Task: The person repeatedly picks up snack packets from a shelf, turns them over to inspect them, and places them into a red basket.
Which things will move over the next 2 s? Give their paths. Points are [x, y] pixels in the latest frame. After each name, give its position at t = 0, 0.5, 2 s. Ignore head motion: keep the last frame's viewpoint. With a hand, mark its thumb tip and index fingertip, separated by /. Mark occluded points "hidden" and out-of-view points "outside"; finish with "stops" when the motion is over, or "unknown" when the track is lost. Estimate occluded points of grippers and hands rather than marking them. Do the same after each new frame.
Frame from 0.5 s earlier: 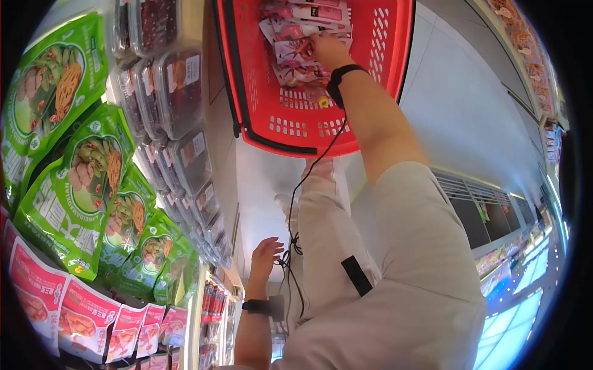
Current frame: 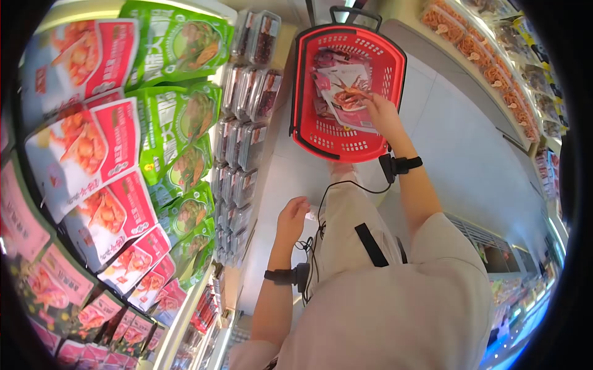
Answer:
pink and white duck tongue snack packet: [348, 96] [253, 237] outside
left hand: [305, 206]/[306, 200] [250, 280]/[246, 265] outside
right hand: [365, 102]/[367, 104] [287, 243]/[270, 229] outside

